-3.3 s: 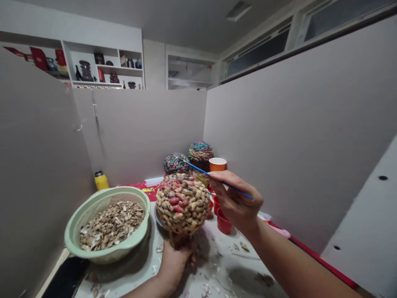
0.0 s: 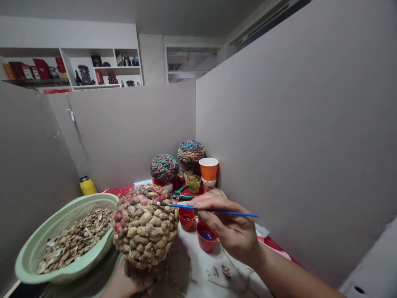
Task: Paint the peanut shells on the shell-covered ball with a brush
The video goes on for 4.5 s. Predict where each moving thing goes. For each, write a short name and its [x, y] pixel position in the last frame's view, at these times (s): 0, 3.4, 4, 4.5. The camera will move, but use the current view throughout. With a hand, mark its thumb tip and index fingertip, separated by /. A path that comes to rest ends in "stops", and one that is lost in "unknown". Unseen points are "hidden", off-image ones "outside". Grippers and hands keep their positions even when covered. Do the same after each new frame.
blue paintbrush: [206, 209] [233, 242] [236, 206] [253, 209]
right hand: [202, 212]/[197, 211] [224, 238]/[213, 240] [228, 208]/[224, 200] [235, 202]/[232, 196]

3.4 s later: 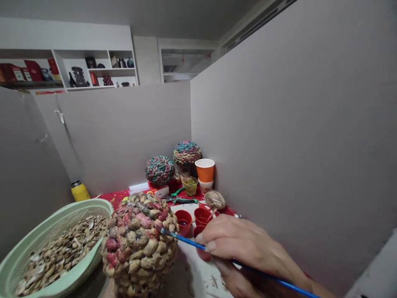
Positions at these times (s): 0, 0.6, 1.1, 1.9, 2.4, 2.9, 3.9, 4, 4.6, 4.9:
peanut shell ball on stick stem: hidden [138, 236] [137, 232] [134, 223] [142, 226] [135, 223] [139, 230] [133, 226] [127, 218] [128, 221]
blue paintbrush: [230, 260] [233, 215] [251, 219] [195, 199] [224, 193] [223, 200] [226, 215] [227, 225] [222, 212] [208, 207]
right hand: [219, 253]/[206, 260] [224, 217]/[219, 208] [231, 211]/[227, 205] [184, 195]/[180, 185] [211, 185]/[203, 180] [214, 196]/[213, 195] [216, 213]/[211, 206] [210, 222]/[209, 211] [217, 207]/[204, 209] [206, 203]/[204, 207]

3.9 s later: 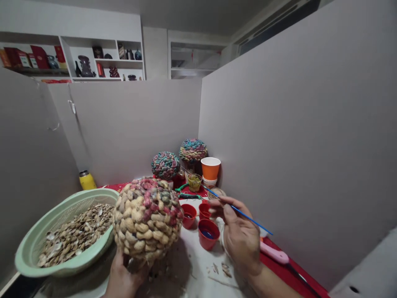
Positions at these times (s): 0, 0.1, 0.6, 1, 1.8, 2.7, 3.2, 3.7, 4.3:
peanut shell ball on stick stem: [148, 219] [142, 215] [138, 207] [138, 210] [137, 211] [142, 213] [144, 213] [148, 214] [151, 215]
blue paintbrush: [236, 209] [237, 218] [231, 206] [217, 201] [196, 203] [197, 205] [200, 201] [218, 174] [193, 182]
left hand: [149, 258]/[137, 242] [148, 255]/[136, 241] [145, 250]/[137, 237] [147, 254]/[137, 241] [147, 255]/[136, 245] [148, 256]/[139, 242] stops
right hand: [226, 207]/[220, 201] [221, 214]/[219, 205] [227, 202]/[214, 202] [215, 197]/[212, 201] [192, 205]/[192, 209] [194, 206]/[193, 210] [198, 198]/[200, 201] [220, 171]/[223, 173] [192, 179]/[194, 182]

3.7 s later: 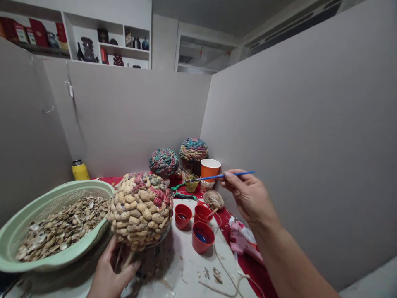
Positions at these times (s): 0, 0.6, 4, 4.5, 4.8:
blue paintbrush: [220, 176] [195, 183] [211, 231] [209, 191] [211, 194]
right hand: [224, 173]/[225, 175] [195, 180]/[196, 183] [207, 234]/[199, 233] [209, 188]/[209, 187] [207, 194]/[209, 190]

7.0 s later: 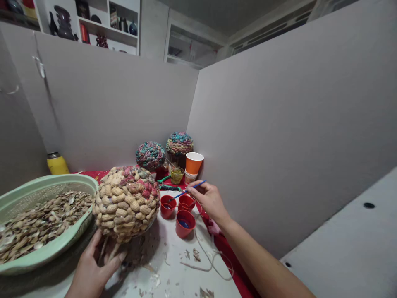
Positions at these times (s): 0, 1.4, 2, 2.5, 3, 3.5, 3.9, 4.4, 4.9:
blue paintbrush: [187, 191] [182, 191] [183, 204] [196, 198] [195, 200] [200, 205] [193, 215] [189, 220] [181, 222]
right hand: [186, 187]/[189, 189] [178, 191]/[179, 190] [176, 205]/[176, 205] [189, 197]/[193, 198] [188, 199]/[191, 199] [190, 204]/[194, 204] [188, 213]/[189, 212] [182, 214]/[177, 217] [182, 221]/[171, 224]

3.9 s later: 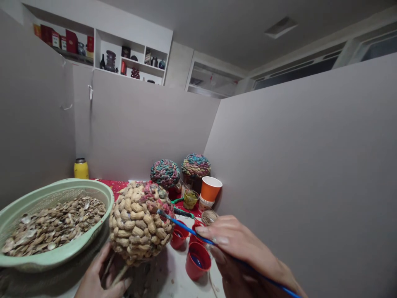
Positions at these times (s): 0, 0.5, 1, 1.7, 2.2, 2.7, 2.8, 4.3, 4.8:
blue paintbrush: [217, 247] [213, 251] [202, 252] [182, 238] [185, 238] [192, 234] [192, 233] hidden [175, 242]
right hand: [209, 243]/[215, 242] [202, 243]/[200, 245] [203, 251]/[194, 250] [210, 273]/[196, 259] [219, 278]/[202, 263] [229, 260]/[214, 255] [225, 266]/[212, 260] unknown

